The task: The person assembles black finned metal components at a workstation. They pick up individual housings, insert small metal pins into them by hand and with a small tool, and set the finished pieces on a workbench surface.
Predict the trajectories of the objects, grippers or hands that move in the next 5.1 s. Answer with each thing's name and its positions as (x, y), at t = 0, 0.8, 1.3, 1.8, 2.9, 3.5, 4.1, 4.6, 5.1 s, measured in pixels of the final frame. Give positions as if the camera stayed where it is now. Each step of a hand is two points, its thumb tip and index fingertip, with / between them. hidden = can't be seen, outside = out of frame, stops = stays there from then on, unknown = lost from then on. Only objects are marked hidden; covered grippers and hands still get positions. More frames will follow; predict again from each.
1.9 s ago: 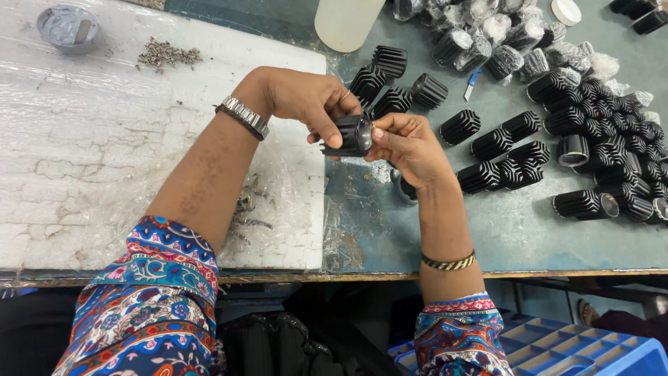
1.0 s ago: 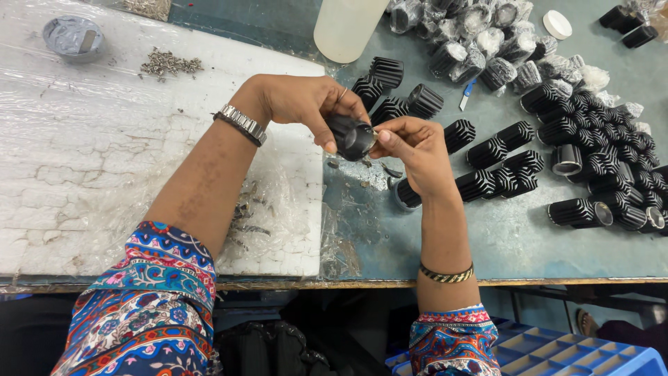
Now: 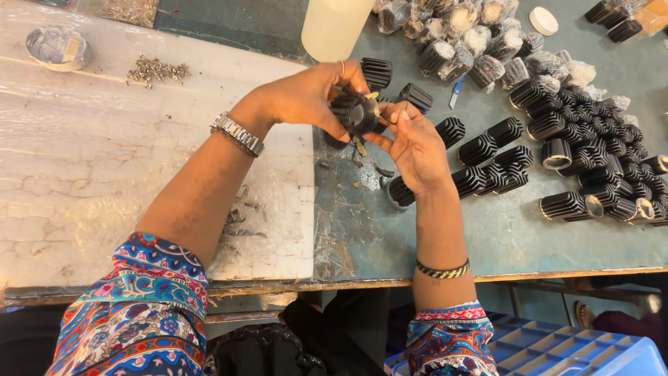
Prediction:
black finned metal housing: (356, 113) (359, 94) (351, 93) (342, 93) (356, 115) (354, 116) (323, 106) (324, 98) (324, 88)
yellowish tape strip: hidden hidden hidden hidden hidden (384, 125) (366, 119) hidden hidden
left hand: (344, 141)/(363, 98) (351, 103)/(347, 88) unknown
right hand: (404, 112)/(393, 121) (403, 108)/(396, 113) (380, 114)/(381, 120) (373, 131)/(370, 116) (396, 117)/(395, 121) (386, 107)/(385, 117) (384, 127)/(384, 126) (373, 144)/(366, 131) (372, 123)/(369, 115)

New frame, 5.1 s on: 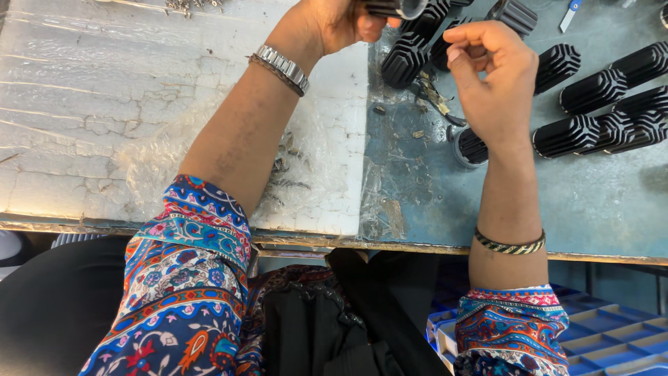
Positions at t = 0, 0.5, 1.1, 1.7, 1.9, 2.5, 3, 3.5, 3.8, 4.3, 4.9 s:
black finned metal housing: (397, 6) (439, 28) (449, 30) (453, 21) (453, 25) (455, 19) (452, 25) (453, 11) (458, 10) (452, 8) outside
left hand: outside/(390, 2) outside (431, 47)/outside (442, 20)/outside (438, 23)/outside (447, 23)/outside (448, 18)/outside (445, 34)/outside (456, 30)/outside (456, 36)/outside (444, 23)/outside
right hand: (455, 51)/(452, 40) (464, 36)/(456, 49) (436, 70)/(449, 59) (458, 57)/(461, 39) (443, 53)/(456, 20) (435, 56)/(448, 29) (434, 51)/(445, 38) (452, 38)/(470, 20) (452, 41)/(464, 30) (457, 32)/(471, 16) (469, 44)/(477, 30)

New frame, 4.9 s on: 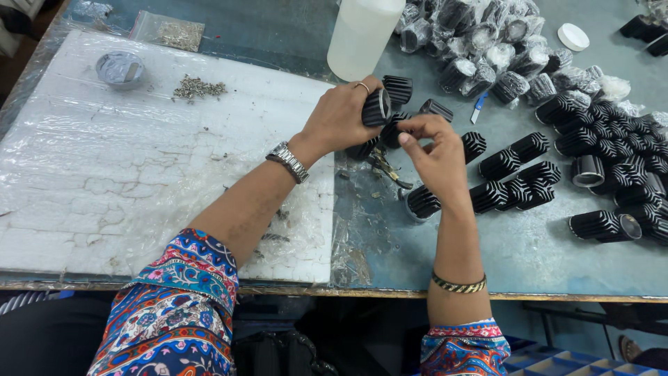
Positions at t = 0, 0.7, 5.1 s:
black finned metal housing: (377, 108) (389, 130) hidden
left hand: (381, 125)/(378, 88) (392, 141)/(397, 109) unknown
right hand: (400, 139)/(404, 130) (404, 128)/(405, 117) (422, 120)/(423, 123)

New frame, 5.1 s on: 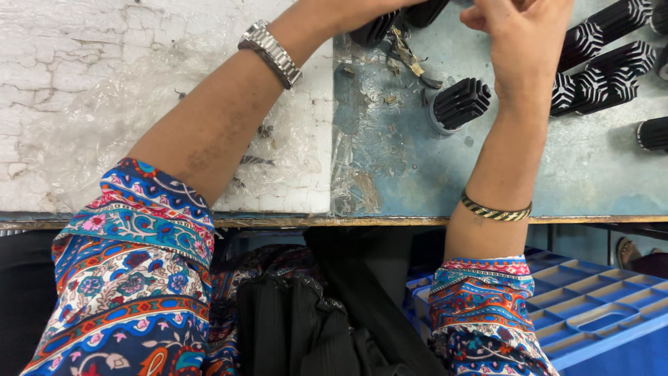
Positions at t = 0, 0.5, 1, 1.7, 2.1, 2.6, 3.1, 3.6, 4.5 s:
black finned metal housing: hidden hidden (426, 9) (383, 141) stops
black finned metal housing: (459, 104) (459, 104) (459, 104) (459, 104) (461, 108) (491, 81) (496, 73) (479, 45) (466, 63)
right hand: outside outside/(492, 14) outside outside (560, 44)/(574, 26) (488, 123)/(484, 98) (468, 122)/(471, 102) (447, 121)/(454, 115) (465, 113)/(448, 101)

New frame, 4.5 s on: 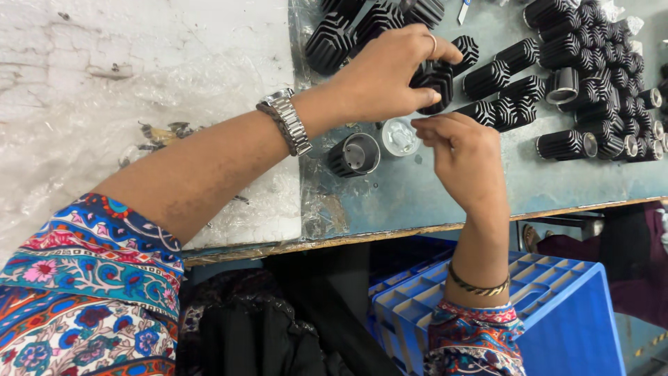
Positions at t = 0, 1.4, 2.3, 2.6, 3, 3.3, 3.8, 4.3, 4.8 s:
black finned metal housing: (354, 155) (354, 155) (416, 26) (418, 10) (408, 30) (410, 37) (390, 33) (366, 40) (372, 42)
black finned metal housing: (433, 87) (413, 138) stops
left hand: (431, 96)/(453, 55) (413, 136)/(432, 105) (407, 69)/(429, 8) (427, 39)/outside (407, 41)/outside (398, 51)/outside (381, 54)/(400, 10) (342, 60)/(366, 30) (345, 49)/(387, 13)
right hand: (431, 133)/(416, 120) (450, 139)/(448, 129) (462, 23)/(457, 41) (447, 41)/(438, 23) (424, 49)/(423, 23) (411, 42)/(432, 22) (412, 37)/(408, 17) (374, 67)/(376, 44) (369, 63)/(379, 50)

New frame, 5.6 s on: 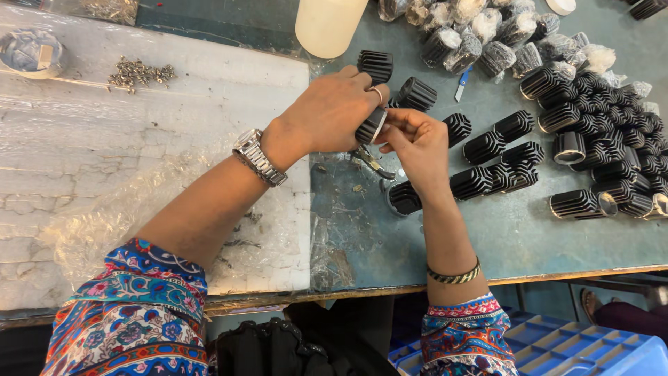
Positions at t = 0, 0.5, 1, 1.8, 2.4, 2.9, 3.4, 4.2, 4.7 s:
black finned metal housing: (371, 125) (386, 133) (376, 130) (380, 138) (384, 138) (383, 142) (373, 135) (371, 137) (373, 141)
left hand: (361, 127)/(374, 101) (373, 150)/(386, 104) (370, 149)/(378, 109) (376, 150)/(381, 113) (375, 151)/(384, 111) (375, 153)/(387, 113) (370, 162)/(368, 118) (368, 166)/(367, 123) (369, 167)/(368, 124)
right hand: (385, 126)/(380, 114) (397, 119)/(397, 112) (396, 129)/(391, 112) (384, 128)/(392, 120) (388, 132)/(392, 122) (377, 134)/(393, 126) (400, 133)/(388, 119) (394, 135)/(386, 126) (390, 132)/(386, 126)

